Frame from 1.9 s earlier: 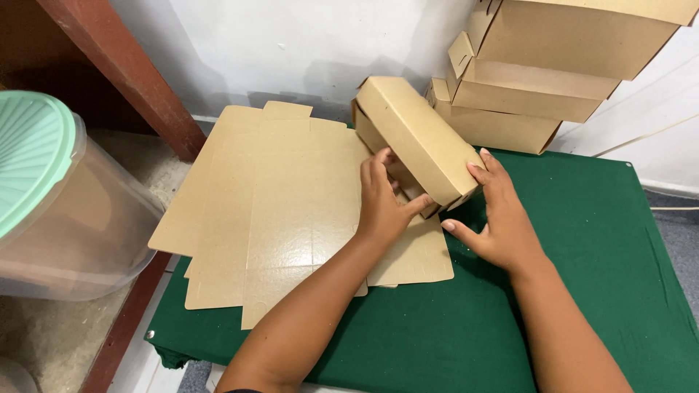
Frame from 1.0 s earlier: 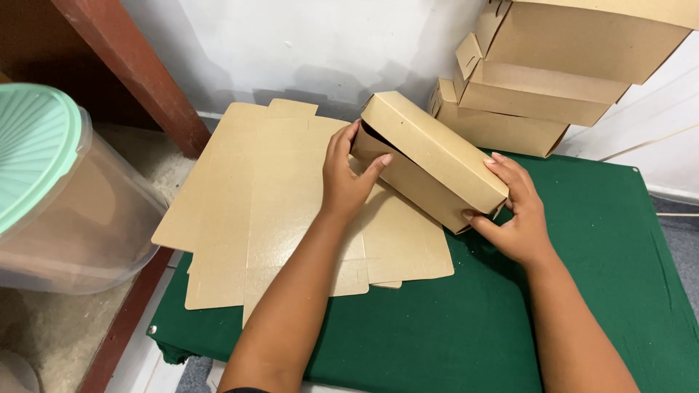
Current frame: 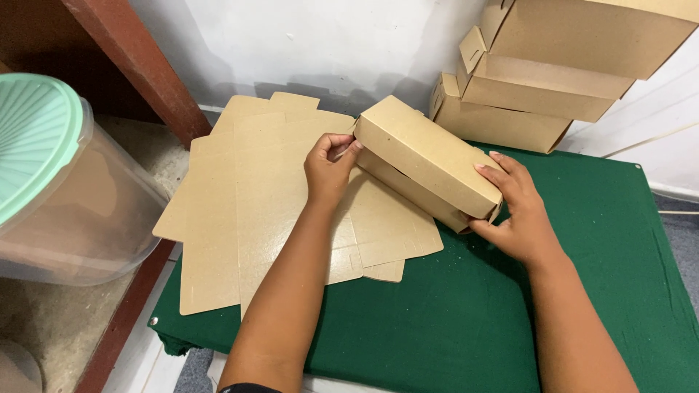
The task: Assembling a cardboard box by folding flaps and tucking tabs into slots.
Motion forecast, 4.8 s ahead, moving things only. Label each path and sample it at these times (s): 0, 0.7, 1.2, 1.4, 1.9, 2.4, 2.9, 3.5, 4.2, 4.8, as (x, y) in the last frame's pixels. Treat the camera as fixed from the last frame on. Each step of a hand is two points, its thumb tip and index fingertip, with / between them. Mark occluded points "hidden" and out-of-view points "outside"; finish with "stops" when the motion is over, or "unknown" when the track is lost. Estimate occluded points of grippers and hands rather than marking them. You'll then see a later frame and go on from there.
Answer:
brown cardboard box with tabbed lid: (427, 163) (426, 160) (426, 160) (426, 159) (432, 160) (434, 158) (431, 159) (412, 160) (413, 160) (457, 218)
left hand: (362, 143)/(352, 141) (391, 168)/(355, 121) (381, 166)/(352, 130) (362, 140)/(349, 98) (378, 138)/(375, 126) (376, 139)/(369, 116) (389, 144)/(362, 110) (417, 167)/(377, 108) (420, 170)/(399, 129) (437, 206)/(445, 182)
right hand: (469, 216)/(478, 167) (464, 229)/(476, 171) (458, 219)/(463, 176) (458, 219)/(462, 177) (457, 220)/(464, 176) (512, 187)/(510, 164) (492, 198)/(516, 156) (464, 206)/(465, 171) (458, 210)/(446, 179) (521, 183)/(516, 151)

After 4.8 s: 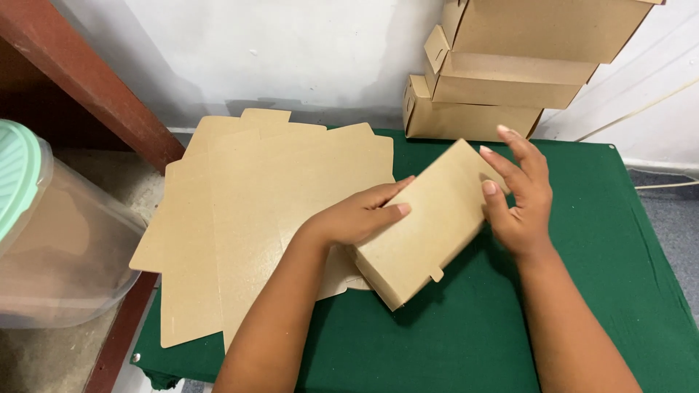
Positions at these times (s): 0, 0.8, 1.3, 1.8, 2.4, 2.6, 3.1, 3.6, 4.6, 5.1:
brown cardboard box with tabbed lid: (430, 223) (441, 220) (415, 192) (403, 196) (406, 196) (403, 201) (405, 204) (401, 204) (399, 204) (408, 196)
left hand: (408, 213)/(416, 187) (445, 276)/(431, 186) (423, 253)/(443, 159) (443, 239)/(454, 156) (448, 245)/(464, 156) (445, 249)/(458, 160) (410, 181)/(387, 153) (351, 156)/(347, 149) (340, 152)/(321, 153) (341, 174)/(346, 158)
right hand: (488, 183)/(481, 150) (492, 183)/(480, 155) (489, 182)/(487, 145) (484, 178)/(472, 155) (497, 168)/(471, 159) (485, 177)/(470, 170) (463, 200)/(455, 168) (461, 200)/(455, 164) (463, 197)/(453, 162) (470, 195)/(471, 157)

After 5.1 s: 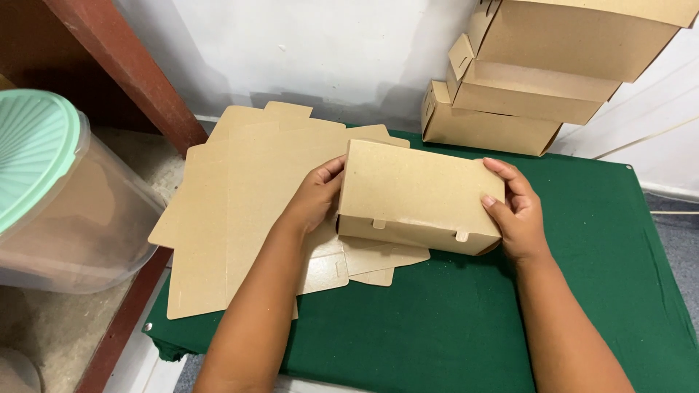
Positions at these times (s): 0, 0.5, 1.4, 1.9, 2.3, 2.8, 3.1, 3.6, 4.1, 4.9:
left hand: (358, 170)/(364, 156) (349, 169)/(354, 160) (361, 161)/(353, 160) (354, 160)/(368, 144) (352, 156)/(367, 145) (357, 164)/(371, 159) (356, 167)/(371, 165) (357, 163)/(370, 152) (392, 227)/(397, 170) (389, 223)/(396, 170)
right hand: (483, 201)/(487, 164) (488, 201)/(485, 166) (481, 205)/(474, 175) (484, 205)/(474, 175) (484, 203)/(482, 167) (482, 206)/(474, 177) (481, 207)/(473, 178) (450, 241)/(455, 182) (453, 230)/(461, 178) (464, 225)/(462, 178)

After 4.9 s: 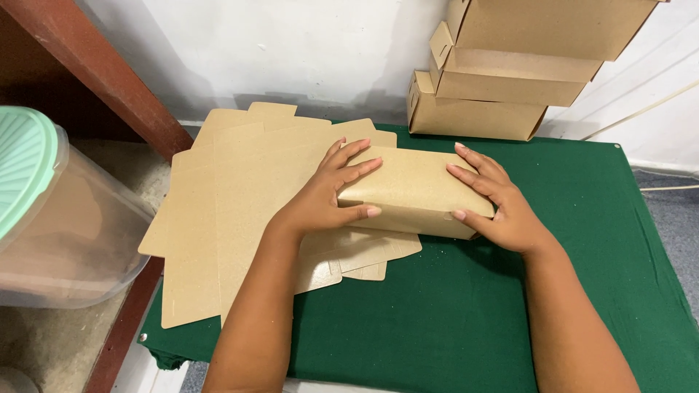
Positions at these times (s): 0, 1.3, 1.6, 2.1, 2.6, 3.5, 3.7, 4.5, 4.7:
brown cardboard box with tabbed lid: (415, 191) (398, 211) (403, 212) (402, 211) (445, 197) (433, 187) (432, 186) (421, 184) (420, 185)
left hand: (378, 217)/(381, 164) (385, 171)/(360, 137) (392, 174)/(367, 143) (451, 275)/(410, 206) (422, 278)/(439, 215) (404, 203)/(397, 168) (399, 200)/(398, 170) (398, 226)/(383, 179) (398, 224)/(383, 174)
right hand: (452, 215)/(448, 168) (429, 216)/(427, 186) (431, 217)/(417, 184) (427, 215)/(414, 178) (490, 174)/(492, 154) (479, 181)/(463, 155) (477, 181)/(463, 157) (475, 181)/(464, 159) (453, 198)/(457, 160)

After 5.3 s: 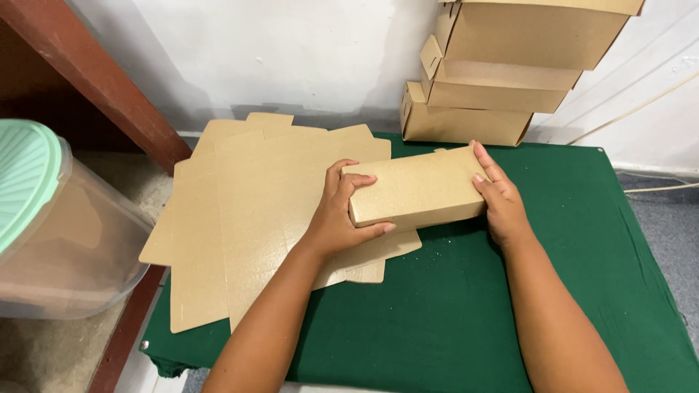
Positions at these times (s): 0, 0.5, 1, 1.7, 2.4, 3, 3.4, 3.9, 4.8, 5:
left hand: (393, 233)/(373, 184) (393, 231)/(369, 167) (375, 208)/(375, 161) (370, 195)/(351, 151) (372, 205)/(358, 160) (382, 198)/(353, 154) (379, 197)/(356, 155) stops
right hand: (477, 179)/(478, 146) (488, 176)/(479, 149) (482, 185)/(475, 154) (502, 171)/(490, 145) (472, 186)/(476, 164) (460, 192)/(468, 152) (459, 194)/(462, 158) (461, 193)/(460, 157) stops

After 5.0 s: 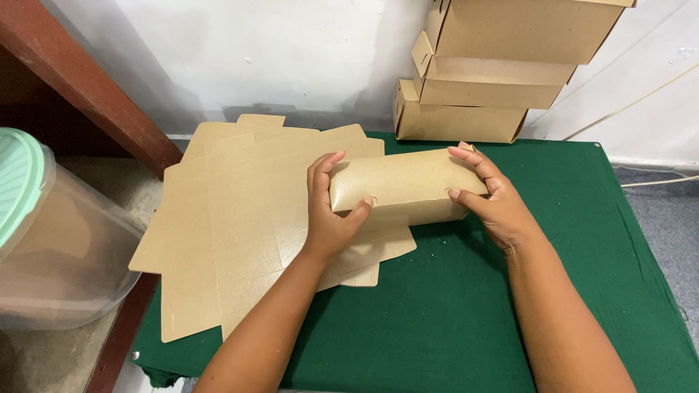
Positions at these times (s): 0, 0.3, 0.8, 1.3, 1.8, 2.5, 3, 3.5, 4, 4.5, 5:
left hand: (367, 200)/(342, 153) (355, 194)/(336, 150) (326, 167)/(313, 145) (346, 177)/(336, 147) (373, 203)/(372, 179) (381, 213)/(354, 159) (376, 209)/(334, 158) (357, 186)/(337, 154) (383, 216)/(335, 153) (383, 211)/(350, 153) (392, 212)/(399, 188)
right hand: (453, 196)/(453, 152) (453, 187)/(456, 150) (472, 181)/(482, 134) (474, 169)/(477, 150) (450, 190)/(436, 174) (463, 186)/(480, 147) (505, 170)/(486, 153) (471, 182)/(473, 150) (444, 210)/(466, 155) (443, 215)/(458, 164) (444, 213)/(450, 171)

